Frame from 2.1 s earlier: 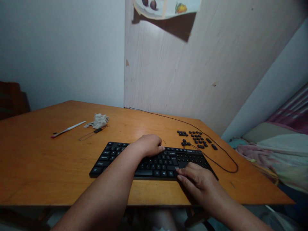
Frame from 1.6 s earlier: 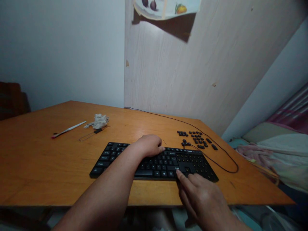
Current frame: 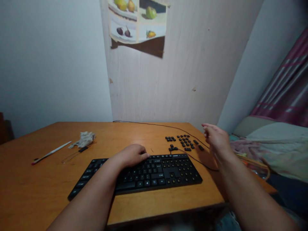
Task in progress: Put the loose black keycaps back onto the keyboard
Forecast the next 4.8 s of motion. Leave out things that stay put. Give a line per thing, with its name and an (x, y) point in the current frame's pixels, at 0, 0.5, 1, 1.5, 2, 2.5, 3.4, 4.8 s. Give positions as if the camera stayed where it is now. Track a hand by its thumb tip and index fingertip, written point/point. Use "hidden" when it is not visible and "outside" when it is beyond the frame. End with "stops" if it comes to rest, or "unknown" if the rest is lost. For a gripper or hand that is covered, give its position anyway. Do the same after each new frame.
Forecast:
left hand: (151, 156)/(146, 159) (153, 152)/(148, 154) (157, 143)/(155, 144) (164, 148)/(162, 147) (163, 150)/(164, 148) (163, 149)/(164, 147) (164, 144)/(165, 144) (167, 146)/(168, 145)
right hand: (205, 128)/(202, 125) (199, 131)/(197, 132) unknown

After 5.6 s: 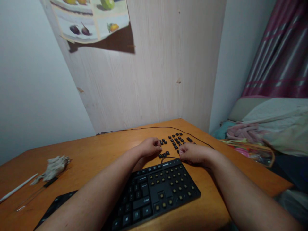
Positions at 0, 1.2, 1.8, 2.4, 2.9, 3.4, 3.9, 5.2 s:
black arrow keycap: hidden hidden (158, 145) hidden hidden hidden hidden (162, 195)
left hand: (160, 150)/(159, 149) (161, 152)/(158, 151) (158, 150)/(156, 150) (161, 192)/(159, 190) (162, 200)/(159, 201) (163, 197)/(160, 200) (162, 198)/(159, 200) (157, 199)/(159, 201)
right hand: (182, 161)/(184, 159) (180, 160)/(184, 159) (181, 161)/(184, 159) (182, 160)/(185, 157) (182, 159)/(184, 157) (182, 158)/(184, 157) (176, 160)/(179, 158) (172, 195)/(169, 192)

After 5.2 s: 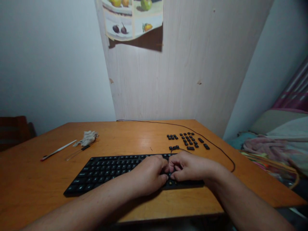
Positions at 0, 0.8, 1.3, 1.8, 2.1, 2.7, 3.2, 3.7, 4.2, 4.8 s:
left hand: (164, 178)/(166, 179) (164, 177)/(166, 178) (165, 178)/(166, 178) (166, 178)/(167, 176) (167, 178)/(165, 178) (167, 178)/(166, 178) (164, 174)/(164, 176) (165, 171)/(165, 175) (159, 152)/(160, 153) (157, 151)/(157, 153)
right hand: (176, 179)/(174, 176) (177, 172)/(175, 172) (177, 173)/(176, 173) (176, 173)/(177, 172) (176, 173)/(176, 172) (176, 175)/(175, 173) (175, 175)/(176, 172) (174, 175)/(175, 173) (176, 169)/(175, 170) (181, 185)/(170, 180)

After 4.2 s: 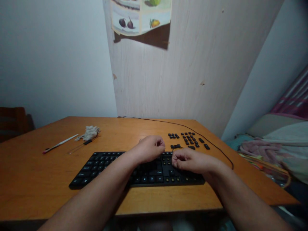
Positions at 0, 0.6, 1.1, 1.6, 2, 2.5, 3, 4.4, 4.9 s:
black arrow keycap: (172, 146) (172, 146) (172, 146) (172, 146) (172, 146) (170, 143) (168, 141) (168, 175) (167, 179)
left hand: (162, 150)/(163, 151) (160, 149)/(159, 150) (158, 150)/(156, 155) stops
right hand: (179, 167)/(177, 168) (184, 182)/(172, 177) (185, 183)/(174, 178) (185, 154)/(181, 155) (175, 147)/(173, 146) (173, 147)/(172, 147) (173, 148)/(171, 146) (173, 178)/(172, 173) (175, 185)/(172, 180)

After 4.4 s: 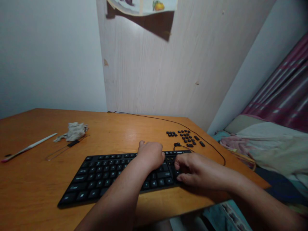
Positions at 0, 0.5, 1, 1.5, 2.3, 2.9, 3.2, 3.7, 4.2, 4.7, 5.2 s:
right hand: (182, 179)/(181, 173) (184, 185)/(181, 180) (184, 186)/(180, 181) (180, 179)/(179, 182) (179, 179)/(180, 181) (182, 187)/(177, 189) (183, 185)/(180, 186) (181, 178)/(180, 183) (180, 176)/(181, 181) (180, 176)/(181, 179) (180, 179)/(180, 183)

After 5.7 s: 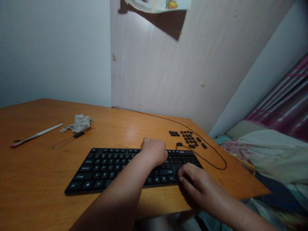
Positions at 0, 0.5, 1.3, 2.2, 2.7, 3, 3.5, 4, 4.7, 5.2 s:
right hand: (183, 179)/(182, 183) (186, 183)/(177, 181) (184, 182)/(180, 185) (180, 186)/(177, 177) (182, 180)/(178, 182) (181, 181)/(181, 186) (189, 193)/(177, 176) (189, 194)/(177, 177) (193, 186)/(182, 178) (187, 144)/(185, 144)

